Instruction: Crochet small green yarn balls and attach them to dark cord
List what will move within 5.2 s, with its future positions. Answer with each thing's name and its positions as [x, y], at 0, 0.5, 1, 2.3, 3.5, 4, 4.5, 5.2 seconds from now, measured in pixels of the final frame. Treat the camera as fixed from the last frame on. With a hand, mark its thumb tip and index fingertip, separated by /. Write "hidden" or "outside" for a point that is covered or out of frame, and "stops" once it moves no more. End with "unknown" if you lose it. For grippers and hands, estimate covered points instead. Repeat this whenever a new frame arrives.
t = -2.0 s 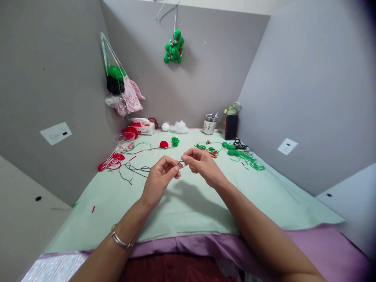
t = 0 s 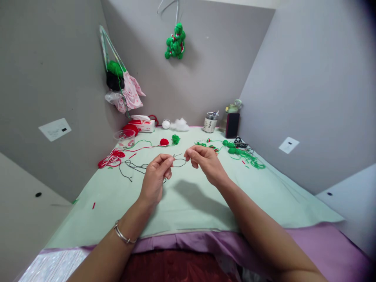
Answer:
black yarn cord: [178, 162] [179, 162] [181, 162] [160, 173] [155, 173] [120, 150] [133, 151] [171, 164]
left hand: [174, 158]/[173, 162] [178, 160]/[177, 164] [181, 161]/[179, 166] [175, 152]/[172, 153] [159, 150]/[157, 151] [123, 140]/[119, 143] [135, 141]/[132, 144] [155, 147]/[153, 149]
right hand: [187, 150]/[186, 158] [181, 158]/[180, 159] [183, 160]/[182, 161] [180, 156]/[178, 157] [204, 140]/[206, 145] [266, 134]/[261, 133] unknown

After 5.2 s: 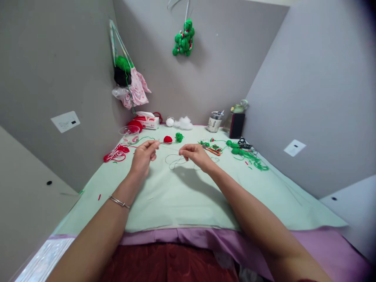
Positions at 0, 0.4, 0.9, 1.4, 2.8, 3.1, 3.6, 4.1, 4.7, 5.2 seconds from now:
black yarn cord: [175, 161] [176, 160] [151, 150] [133, 151] [173, 162] [169, 165] [173, 165] [174, 165] [174, 160] [175, 161]
left hand: [160, 143]/[158, 145] [149, 140]/[147, 141] [161, 149]/[159, 150] [130, 138]/[131, 138] [178, 151]/[177, 153] [171, 150]/[170, 152] [176, 154]/[176, 156] [178, 155]/[177, 156] [175, 154]/[173, 156] [173, 154]/[171, 156]
right hand: [180, 152]/[180, 157] [187, 151]/[185, 154] [189, 144]/[193, 149] [192, 151]/[189, 152] [185, 151]/[186, 156] [178, 154]/[178, 157] [177, 152]/[177, 154] [180, 149]/[181, 150] [242, 126]/[250, 133] [187, 146]/[190, 148]

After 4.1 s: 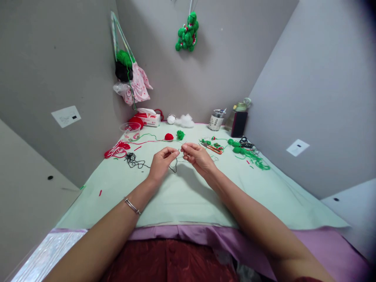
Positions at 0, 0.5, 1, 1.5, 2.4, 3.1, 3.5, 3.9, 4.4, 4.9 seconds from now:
black yarn cord: [176, 162] [175, 157] [177, 158] [176, 157] [166, 166] [187, 158] [188, 158] [166, 157] [162, 145] [191, 158]
left hand: [180, 152]/[178, 154] [177, 152]/[175, 154] [174, 151]/[172, 154] [174, 152]/[172, 154] [174, 152]/[172, 154] [156, 141]/[155, 142] [147, 138]/[146, 139] [168, 148]/[167, 150] [154, 142]/[153, 143] [144, 139]/[144, 138]
right hand: [182, 147]/[183, 148] [245, 124]/[253, 132] [189, 144]/[192, 146] unknown

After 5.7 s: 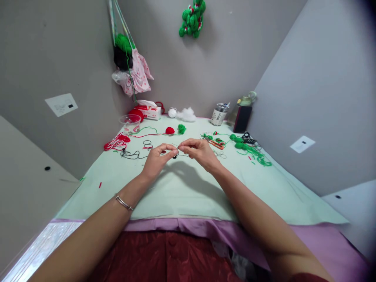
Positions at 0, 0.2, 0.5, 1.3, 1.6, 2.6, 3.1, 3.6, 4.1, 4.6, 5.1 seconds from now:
black yarn cord: [176, 154] [176, 154] [176, 154] [177, 157] [176, 157] [173, 157] [181, 154] [183, 155] [185, 155] [175, 151] [192, 151]
left hand: [178, 151]/[177, 153] [179, 151]/[177, 153] [179, 151]/[178, 154] [179, 151]/[179, 153] [179, 150]/[178, 152] [174, 148]/[173, 149] [182, 153]/[181, 154] [183, 157]/[181, 159] [179, 156]/[176, 160] [176, 151]/[173, 154] [173, 149]/[169, 152]
right hand: [179, 148]/[179, 150] [180, 149]/[179, 151] [181, 150]/[179, 152] [183, 143]/[184, 145] [184, 143]/[184, 146] [194, 138]/[196, 139] [180, 148]/[181, 150] [184, 142]/[187, 142] [222, 128]/[231, 128] [180, 152]/[177, 152] [233, 126]/[243, 128]

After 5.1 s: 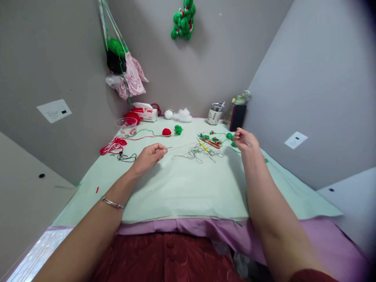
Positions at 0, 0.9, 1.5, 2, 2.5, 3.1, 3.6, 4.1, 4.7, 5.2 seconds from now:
black yarn cord: [188, 152] [190, 153] [186, 151] [196, 153] [195, 153] [169, 149] [173, 150] [175, 149] [177, 148] [171, 154]
left hand: [169, 150]/[166, 154] [159, 144]/[156, 147] [152, 140]/[150, 142] [114, 134]/[114, 134] unknown
right hand: [228, 125]/[237, 127] [226, 126]/[230, 126] [186, 142]/[188, 144] [228, 124]/[230, 125] [247, 127]/[249, 124] [171, 149]/[172, 153] [177, 145]/[176, 149] [182, 143]/[181, 147] [187, 138]/[187, 142] [171, 150]/[176, 155]

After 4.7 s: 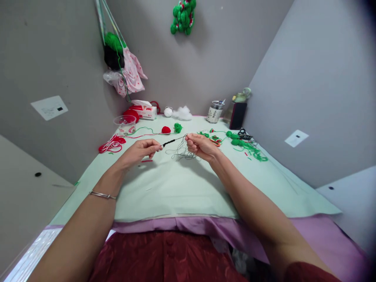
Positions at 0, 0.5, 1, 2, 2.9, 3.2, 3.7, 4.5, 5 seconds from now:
black yarn cord: [176, 146] [171, 152] [180, 147] [177, 148] [185, 146] [179, 150] [181, 150] [189, 151] [187, 152]
left hand: [161, 147]/[161, 151] [169, 151]/[167, 154] [152, 136]/[149, 141] [170, 148]/[171, 153] [139, 136]/[136, 134] [176, 144]/[177, 142] [150, 131]/[149, 134] [185, 146]/[185, 141] [177, 138]/[175, 138]
right hand: [186, 136]/[187, 141] [170, 149]/[175, 153] [179, 140]/[185, 144] [184, 133]/[186, 141] [196, 128]/[199, 136] [183, 138]/[185, 146] [189, 133]/[192, 142] [191, 134]/[194, 144] [191, 131]/[186, 143]

